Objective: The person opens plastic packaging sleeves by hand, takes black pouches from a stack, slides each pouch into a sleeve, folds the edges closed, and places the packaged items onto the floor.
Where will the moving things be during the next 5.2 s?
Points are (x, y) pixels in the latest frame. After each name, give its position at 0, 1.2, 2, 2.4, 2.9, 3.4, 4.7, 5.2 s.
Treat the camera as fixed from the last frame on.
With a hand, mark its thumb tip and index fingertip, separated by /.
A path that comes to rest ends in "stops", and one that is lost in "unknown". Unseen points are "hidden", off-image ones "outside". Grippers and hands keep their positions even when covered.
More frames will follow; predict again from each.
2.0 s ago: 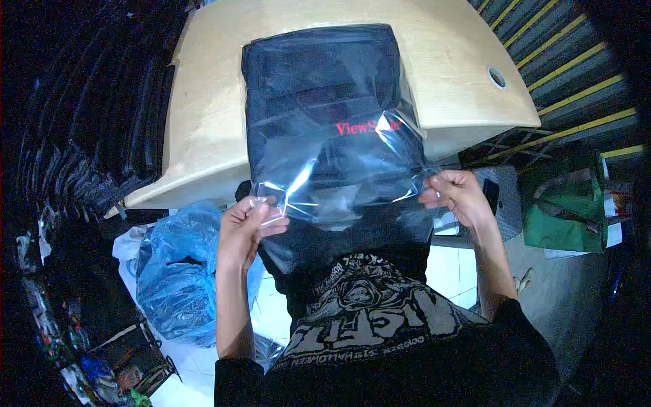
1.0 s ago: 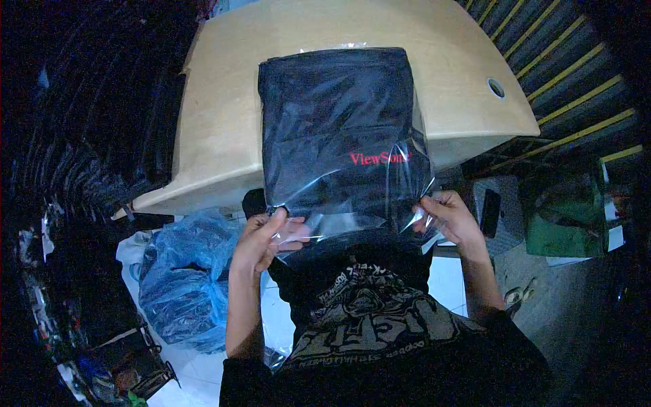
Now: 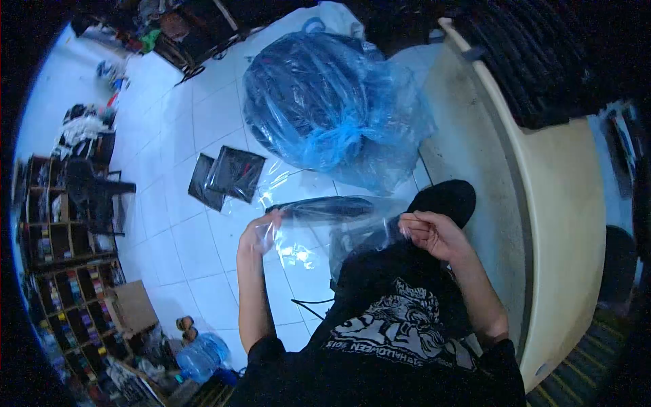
black ViewSonic pouch in clear sleeve: (325, 214) (226, 161) hidden hidden hidden hidden hidden hidden
stack of clear plastic sleeves: hidden hidden (596, 236) (596, 236) (585, 234) (585, 237) (580, 242) (581, 244)
left hand: (270, 218)/(275, 212) (410, 205)/(407, 203) (603, 247)/(603, 246) (599, 249)/(601, 244) stops
right hand: (418, 211)/(404, 217) (479, 261)/(468, 253) (614, 276)/(612, 273) (587, 246)/(594, 234) (572, 212)/(572, 203) (576, 213)/(573, 208) (572, 221)/(571, 217) (573, 224)/(571, 218)

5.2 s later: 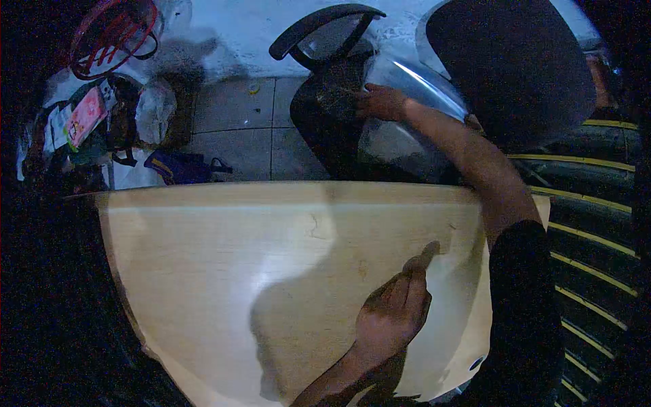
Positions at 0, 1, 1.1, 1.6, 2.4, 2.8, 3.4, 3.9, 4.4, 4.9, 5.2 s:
stack of clear plastic sleeves: (415, 112) (431, 106) (448, 78) (607, 191) (448, 324) (460, 313) (457, 319) (470, 334) stops
clear plastic sleeve: hidden hidden hidden hidden hidden hidden hidden hidden (483, 376) outside outside
left hand: (417, 291)/(416, 268) (425, 277)/(421, 263) (427, 277)/(424, 260) (435, 275)/(428, 261) (431, 330)/(432, 315) (446, 327)/(443, 312) (387, 377)/(390, 369) outside (442, 397)/(466, 392) outside outside
right hand: (369, 111)/(356, 111) (431, 70)/(434, 64) (481, 24)/(487, 25) unknown

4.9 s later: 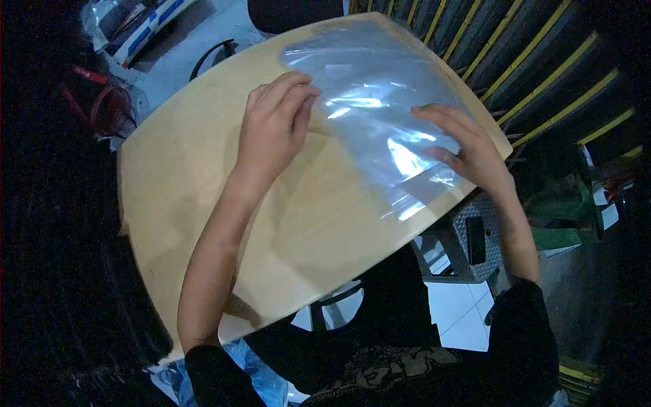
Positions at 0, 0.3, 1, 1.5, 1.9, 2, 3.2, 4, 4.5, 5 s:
clear plastic sleeve: (371, 114) (270, 259) (242, 318) (256, 361) (251, 383) (248, 372) (251, 313) (248, 274) (248, 282) (237, 308)
left hand: (308, 108)/(317, 96) (223, 269)/(227, 262) (255, 305)/(251, 291) (193, 314)/(181, 302) (302, 348)/(299, 354) (314, 357)/(314, 358) (314, 384)/(272, 379) (113, 229)/(112, 213) (100, 217)/(107, 188) (121, 280)/(118, 224)
right hand: (430, 158)/(423, 118) (358, 246)/(342, 241) (289, 290)/(281, 291) (330, 300)/(310, 294) (313, 326)/(303, 306) (288, 308)/(276, 284) (211, 141)/(204, 147) (192, 161)/(218, 107) (210, 184)/(248, 130) (216, 159)/(213, 121)

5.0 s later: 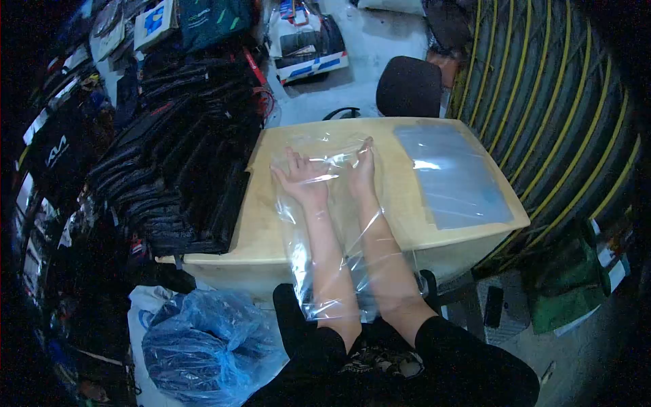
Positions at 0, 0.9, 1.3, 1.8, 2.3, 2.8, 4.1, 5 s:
clear plastic sleeve: (341, 219) (360, 200) (366, 189) (340, 181) (303, 189) stops
black ViewSonic pouch: (148, 130) (148, 130) (148, 130) (148, 130) (129, 142) (128, 146) (203, 253) (311, 201)
left hand: (275, 168)/(286, 150) (340, 152)/(340, 148) (358, 217)/(338, 195) (339, 269)/(338, 254) (175, 254)/(180, 240) (126, 224)/(132, 214) (163, 292)/(137, 281) (210, 223)/(234, 173)
right hand: (373, 146)/(366, 138) (352, 158)/(388, 146) (358, 155)/(381, 138) (345, 270)/(336, 251) (134, 171)/(135, 136) (135, 161)/(142, 149) (226, 250)/(226, 200) (337, 152)/(329, 131)

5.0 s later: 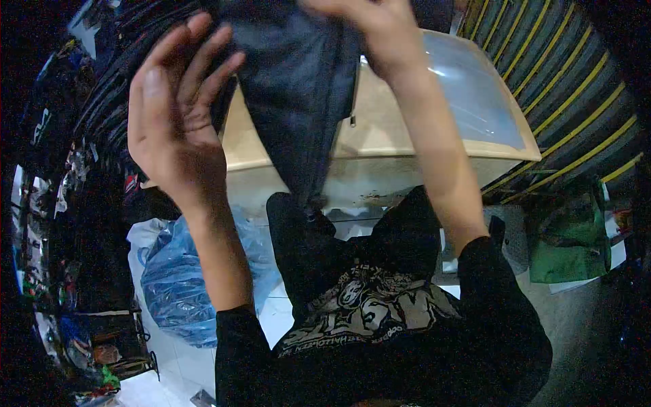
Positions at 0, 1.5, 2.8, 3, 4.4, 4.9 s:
clear plastic sleeve: (381, 107) (356, 75) (345, 51) (340, 63) (383, 84) (359, 102)
black ViewSonic pouch: (295, 81) (449, 188) (385, 144) (380, 140) (383, 104) (356, 90)
left hand: (145, 80)/(186, 30) (346, 104)/(348, 97) (366, 93)/(367, 83) (370, 113)/(370, 105) (405, 139)/(413, 125) (386, 195)/(401, 180)
right hand: outside (474, 213)/(459, 167) (373, 84)/(395, 79) (394, 78)/(401, 63) (405, 150)/(411, 153) (382, 107)/(380, 109)

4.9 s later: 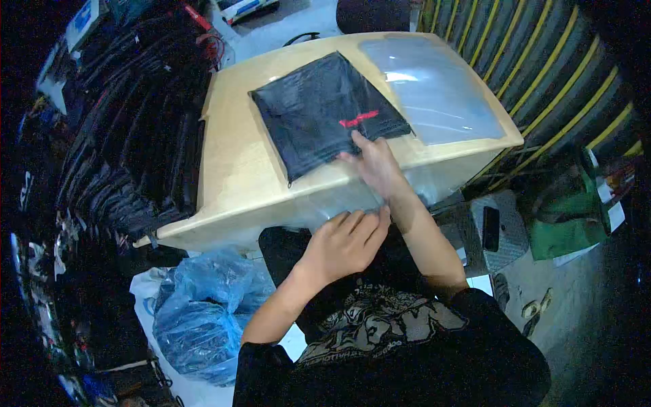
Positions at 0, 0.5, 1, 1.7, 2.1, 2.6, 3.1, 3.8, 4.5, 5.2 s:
clear plastic sleeve: (331, 132) (331, 124) (323, 127) (324, 124) (323, 130) (336, 160) (332, 156) (303, 357) outside outside
black ViewSonic pouch: (325, 114) (326, 102) (320, 117) (320, 112) (319, 110) (332, 142) (329, 141) (305, 346) outside outside
left hand: (374, 230)/(386, 214) (283, 64)/(275, 58) (299, 75)/(285, 71) (311, 111)/(291, 96) (295, 146)/(272, 129) (284, 214)/(283, 213) (291, 211)/(295, 216) outside outside outside
right hand: (355, 132)/(353, 133) (319, 71)/(315, 57) (318, 69)/(324, 58) (337, 114)/(344, 90) (359, 129)/(364, 101) (415, 179)/(416, 179) (408, 185)/(399, 191) (365, 294)/(337, 314) (277, 296)/(280, 303) (291, 289)/(291, 297)

